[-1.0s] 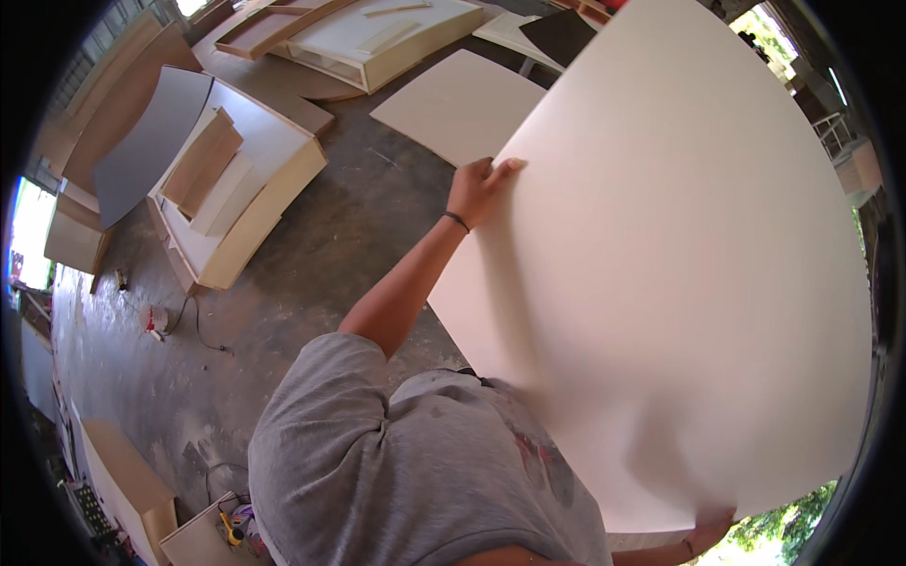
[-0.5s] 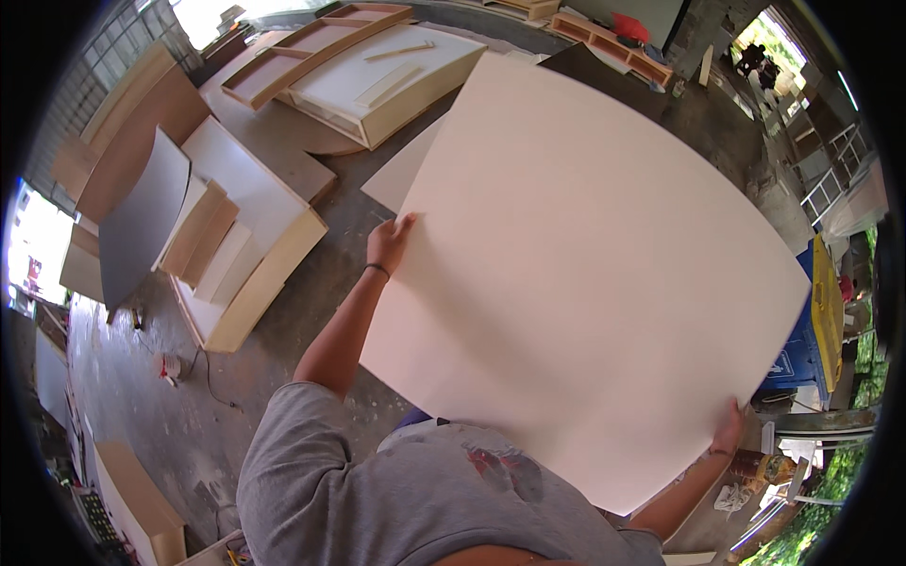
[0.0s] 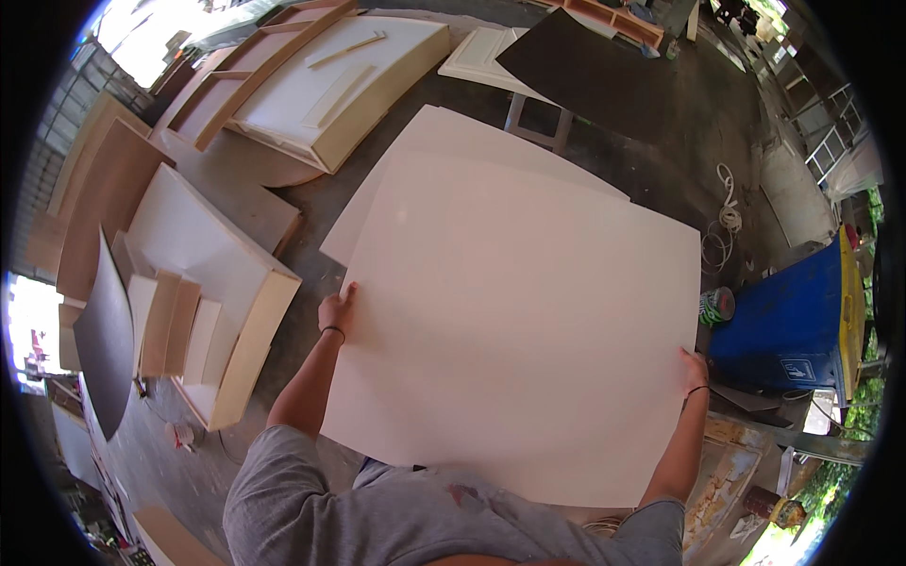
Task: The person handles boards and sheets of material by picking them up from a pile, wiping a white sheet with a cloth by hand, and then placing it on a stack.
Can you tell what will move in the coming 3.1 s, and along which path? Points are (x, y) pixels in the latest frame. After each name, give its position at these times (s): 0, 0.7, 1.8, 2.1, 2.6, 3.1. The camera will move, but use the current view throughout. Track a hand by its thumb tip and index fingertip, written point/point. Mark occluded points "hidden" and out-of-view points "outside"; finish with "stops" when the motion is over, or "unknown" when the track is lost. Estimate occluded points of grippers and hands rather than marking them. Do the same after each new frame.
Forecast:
large white sheet: (517, 318) (473, 216) (477, 210) (485, 213) (497, 252) (497, 252)
left hand: (356, 283)/(343, 307) (360, 193)/(346, 211) (363, 190)/(347, 203) (366, 195)/(346, 204) (362, 309)/(355, 292) (408, 438)/(427, 425)
right hand: (681, 349)/(680, 352) (594, 296)/(594, 305) (588, 296)/(599, 306) (566, 320)/(586, 321) (394, 454)/(395, 452) (327, 498)/(334, 497)

